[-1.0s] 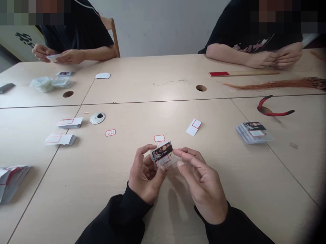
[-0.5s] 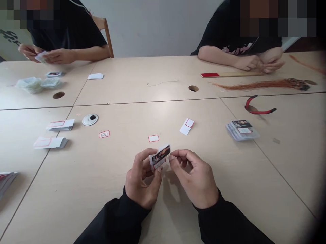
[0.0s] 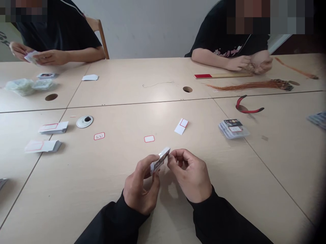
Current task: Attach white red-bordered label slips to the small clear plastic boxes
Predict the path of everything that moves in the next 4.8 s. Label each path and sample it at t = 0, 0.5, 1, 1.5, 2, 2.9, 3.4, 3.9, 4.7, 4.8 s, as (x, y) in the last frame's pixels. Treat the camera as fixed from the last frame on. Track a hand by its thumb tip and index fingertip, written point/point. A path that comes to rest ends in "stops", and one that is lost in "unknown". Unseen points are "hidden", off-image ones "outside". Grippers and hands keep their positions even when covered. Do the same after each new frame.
left hand: (157, 174)/(157, 159) (158, 173)/(155, 158) (158, 171)/(151, 156) (163, 169)/(150, 153) (164, 169)/(149, 152) (163, 168)/(149, 151) stops
right hand: (169, 157)/(170, 160) (170, 161)/(170, 162) (168, 156)/(168, 159) (171, 161)/(170, 164) (172, 161)/(172, 163) (172, 152)/(170, 155) (169, 155)/(169, 155) (168, 160)/(168, 154) (158, 163)/(164, 150) (156, 165)/(163, 150)

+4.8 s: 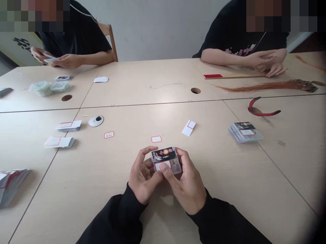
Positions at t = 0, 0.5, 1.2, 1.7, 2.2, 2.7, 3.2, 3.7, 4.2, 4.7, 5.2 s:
small clear plastic box with black printed label: (166, 161) (168, 162) (168, 162) (168, 162) (167, 162) (167, 163) (164, 163) (160, 166) (163, 162) (162, 163) (157, 161)
left hand: (169, 168)/(156, 149) (171, 174)/(158, 150) (172, 173)/(158, 150) (172, 174)/(158, 150) (172, 174)/(158, 150) (172, 173)/(158, 150) (161, 160)/(156, 151) (155, 154)/(154, 151) (148, 152)/(155, 147) (158, 155)/(155, 150) (146, 151)/(150, 147)
right hand: (163, 164)/(170, 150) (165, 156)/(173, 152) (173, 154)/(173, 153) (174, 154)/(173, 153) (177, 153)/(173, 154) (184, 152)/(175, 154) (177, 154)/(171, 156) (172, 155)/(167, 158) (158, 152)/(168, 152) (164, 151)/(166, 153) (169, 151)/(163, 152)

